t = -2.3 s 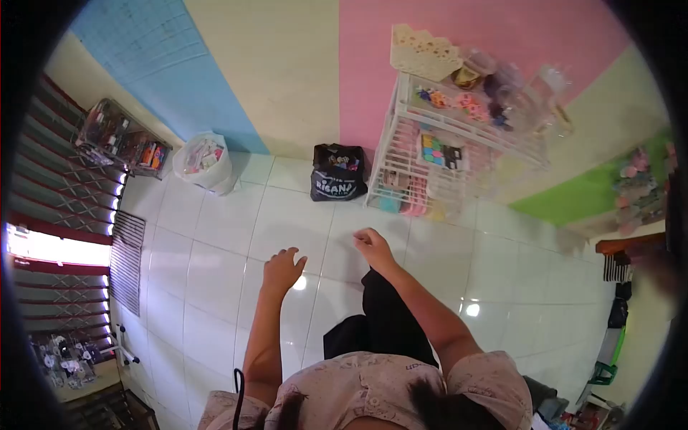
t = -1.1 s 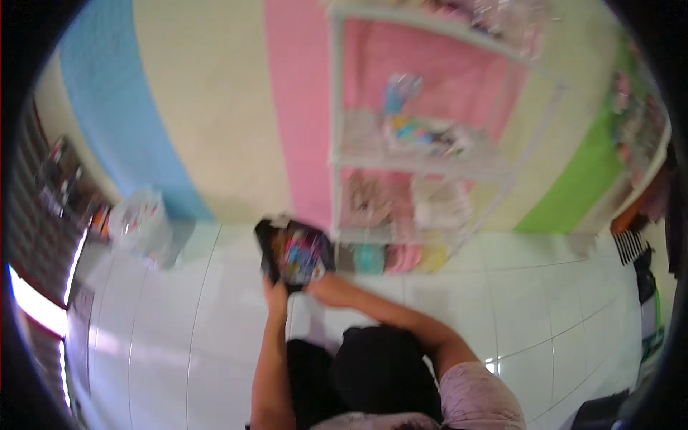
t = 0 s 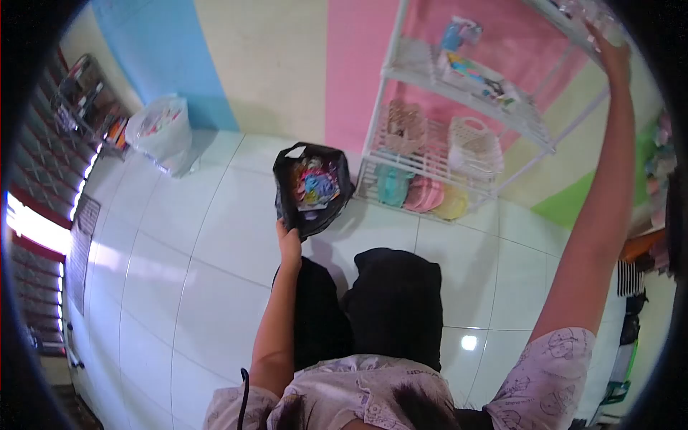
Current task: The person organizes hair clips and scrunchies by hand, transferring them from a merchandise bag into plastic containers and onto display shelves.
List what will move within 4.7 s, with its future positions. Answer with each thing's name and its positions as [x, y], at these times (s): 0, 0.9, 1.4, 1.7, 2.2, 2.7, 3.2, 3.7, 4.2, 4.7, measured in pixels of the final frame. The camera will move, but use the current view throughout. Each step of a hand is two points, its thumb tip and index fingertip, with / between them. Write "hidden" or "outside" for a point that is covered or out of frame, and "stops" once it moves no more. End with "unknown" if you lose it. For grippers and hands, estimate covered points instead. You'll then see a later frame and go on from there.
black plastic shopping bag: [313, 189] [312, 191] [314, 185] [309, 176] [310, 186] [324, 197] [312, 201] [346, 197] stops
clear plastic jar: hidden [376, 235] [372, 227] [362, 229] [369, 226] [369, 226] [369, 226] [369, 226] [401, 251] hidden
clear jar lid with label: hidden [376, 227] [375, 220] [364, 224] [370, 223] [370, 223] [370, 223] [370, 223] [404, 247] hidden
left hand: [295, 231]/[287, 216] [299, 239]/[284, 220] [300, 229]/[284, 212] [291, 214]/[279, 203] [299, 231]/[294, 213] [300, 224]/[299, 206] [273, 229]/[260, 216] [307, 205]/[303, 198] [342, 250]/[344, 243] [398, 271]/[400, 241]

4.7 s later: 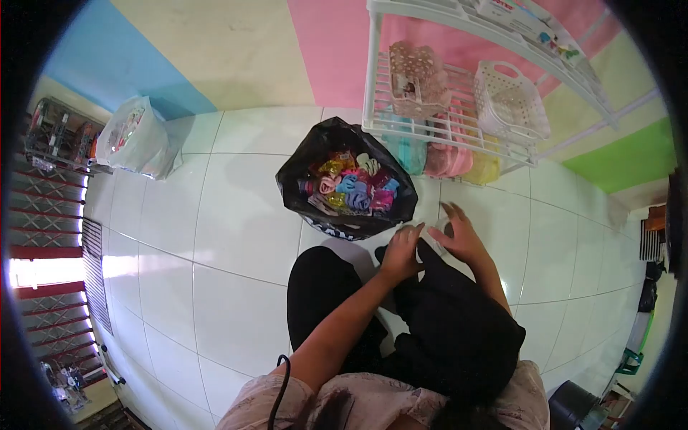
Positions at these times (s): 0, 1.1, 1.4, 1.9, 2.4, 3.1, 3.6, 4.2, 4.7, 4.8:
clear plastic jar: hidden [425, 240] [429, 237] [293, 274] [280, 241] [298, 244] [295, 242] [302, 242] [316, 239] [300, 248]
clear jar lid with label: hidden [468, 197] [458, 206] [436, 227] stops
yellow hair clip: [335, 200] [335, 200] [335, 200] [323, 190] [306, 177] [311, 240] [311, 239] [314, 242] hidden hidden
bunch of magenta hair clips: [382, 199] [382, 199] [382, 199] [382, 199] [382, 199] hidden hidden [352, 164] [317, 244] [308, 250]
left hand: [421, 259]/[422, 224] [417, 257]/[423, 240] [421, 263]/[412, 222] [336, 292]/[257, 246] [314, 261]/[252, 236] [325, 263]/[263, 242] [326, 262]/[264, 241] [328, 264]/[269, 239] [342, 264]/[282, 235] [338, 265]/[272, 240]
right hand: [429, 237]/[443, 212] [464, 206]/[461, 182] [441, 230]/[456, 210] [341, 183]/[335, 174] [318, 186]/[327, 175] [374, 198]/[352, 178] [385, 194]/[364, 182] [362, 179]/[348, 164] [327, 163]/[323, 159] [349, 155]/[348, 152]

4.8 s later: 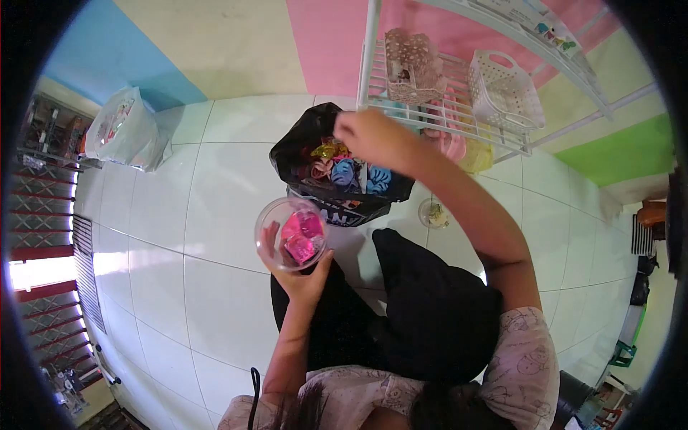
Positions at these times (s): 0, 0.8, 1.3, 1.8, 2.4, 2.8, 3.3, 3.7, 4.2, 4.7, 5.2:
clear plastic jar: [294, 235] [293, 232] [285, 244] [349, 217] [328, 222] [311, 231] [311, 236] [322, 238] [323, 255] [230, 242] [237, 238]
bunch of magenta hair clips: [302, 235] [295, 231] [291, 234] [345, 213] [332, 217] [317, 227] [316, 231] [322, 235] [322, 249] [223, 230] [237, 218]
green hair clip: hidden [344, 146] [286, 255] [333, 223] [315, 230] [303, 241] [302, 247] [312, 246] hidden hidden hidden
bunch of orange and yellow hair clips: hidden [319, 151] [321, 152] hidden hidden hidden hidden [333, 193] [275, 227] [233, 254] [234, 243]
left hand: [332, 252]/[265, 227] [325, 245]/[261, 226] [325, 254]/[258, 230] [349, 255]/[330, 186] [340, 259]/[308, 199] [330, 265]/[290, 214] [329, 270]/[289, 219] [335, 270]/[299, 222] [352, 275]/[310, 238] [265, 241]/[211, 239] [274, 244]/[217, 238]
right hand: [344, 139]/[342, 137] [360, 152]/[363, 145] [326, 147]/[325, 139] [325, 158]/[329, 141] [322, 144]/[331, 129] [313, 145]/[321, 129] [317, 145]/[323, 140] [329, 214]/[331, 195] [323, 259]/[308, 241] [319, 160]/[315, 153] [317, 149]/[316, 145]

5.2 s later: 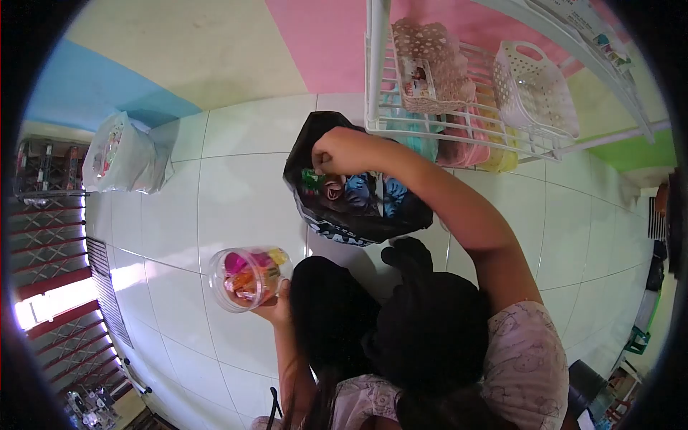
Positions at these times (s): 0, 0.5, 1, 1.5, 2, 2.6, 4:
clear plastic jar: [249, 278] [356, 268] [415, 284] [449, 229] [432, 233] [442, 213] [431, 221]
clear jar lid with label: [457, 233] [457, 233] [457, 233] [467, 211] [439, 229] [445, 209] [443, 216]
bunch of magenta hair clips: [245, 262] [345, 246] [416, 268] [449, 221] hidden hidden hidden
bunch of orange and yellow hair clips: [246, 284] [345, 280] [399, 291] [441, 235] hidden hidden hidden
green hair clip: [313, 180] [357, 259] [424, 285] [452, 234] hidden hidden hidden
left hand: [288, 280]/[229, 280] [381, 283]/[319, 249] [411, 306]/[387, 254] [442, 249]/[436, 210] [432, 243]/[429, 210] [425, 209]/[431, 196] [442, 229]/[441, 208]
right hand: [324, 172]/[323, 165] [394, 282]/[387, 267] [472, 205]/[472, 199] [462, 225]/[474, 198] [439, 252]/[428, 219] [442, 231]/[435, 195] [425, 215]/[449, 194]

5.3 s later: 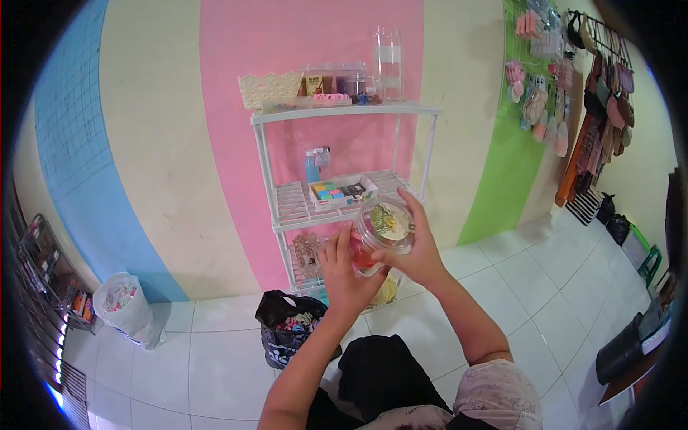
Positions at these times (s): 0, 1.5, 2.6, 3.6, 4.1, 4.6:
clear plastic jar: [376, 236] [402, 80] hidden hidden hidden hidden
clear jar lid with label: [387, 223] [403, 55] hidden hidden hidden hidden
clear plastic jar without lid: [387, 51] [387, 51] hidden [173, 296] [178, 292] [200, 291]
left hand: [387, 267]/[350, 224] [257, 302]/[253, 290] [239, 294]/[177, 276] [175, 304]/[160, 309] [191, 312]/[185, 312] [240, 331]/[236, 327]
right hand: [373, 257]/[399, 191] [402, 37]/[423, 37] [229, 228]/[230, 218] [182, 313]/[185, 294] [186, 307]/[189, 286] [214, 325]/[203, 287]

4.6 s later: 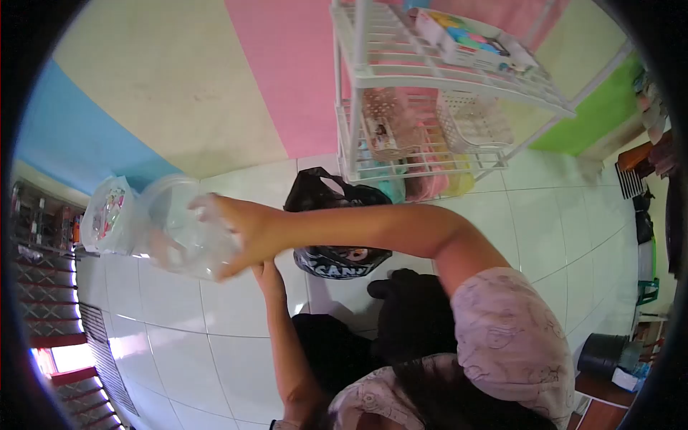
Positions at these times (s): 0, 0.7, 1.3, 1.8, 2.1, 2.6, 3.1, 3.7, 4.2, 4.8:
black plastic shopping bag: [338, 220] [334, 232] [337, 241] [338, 260] [337, 258] [338, 256] stops
clear plastic jar without lid: [190, 228] [431, 236] stops
bunch of pink hair clips: hidden [334, 234] hidden hidden hidden hidden [433, 189] [443, 221] [427, 224] [427, 237]
blue hair clip: hidden [349, 235] hidden hidden hidden hidden [439, 250] [486, 297] [510, 322] [502, 297]
left hand: [264, 244]/[258, 234] [307, 281]/[299, 243] [316, 306]/[304, 260] [321, 327]/[304, 284] [323, 328]/[308, 285] [325, 326]/[307, 281] [321, 320]/[302, 279] [325, 320]/[303, 278] [320, 313]/[306, 270] [324, 309]/[310, 275]
right hand: [227, 276]/[196, 204] [420, 259]/[435, 222] [345, 267]/[334, 244] [345, 265]/[328, 241] [336, 260]/[332, 251] [335, 243]/[325, 240] [430, 204]/[433, 181] [450, 237]/[451, 218] [453, 249]/[462, 227] [483, 297]/[498, 285]

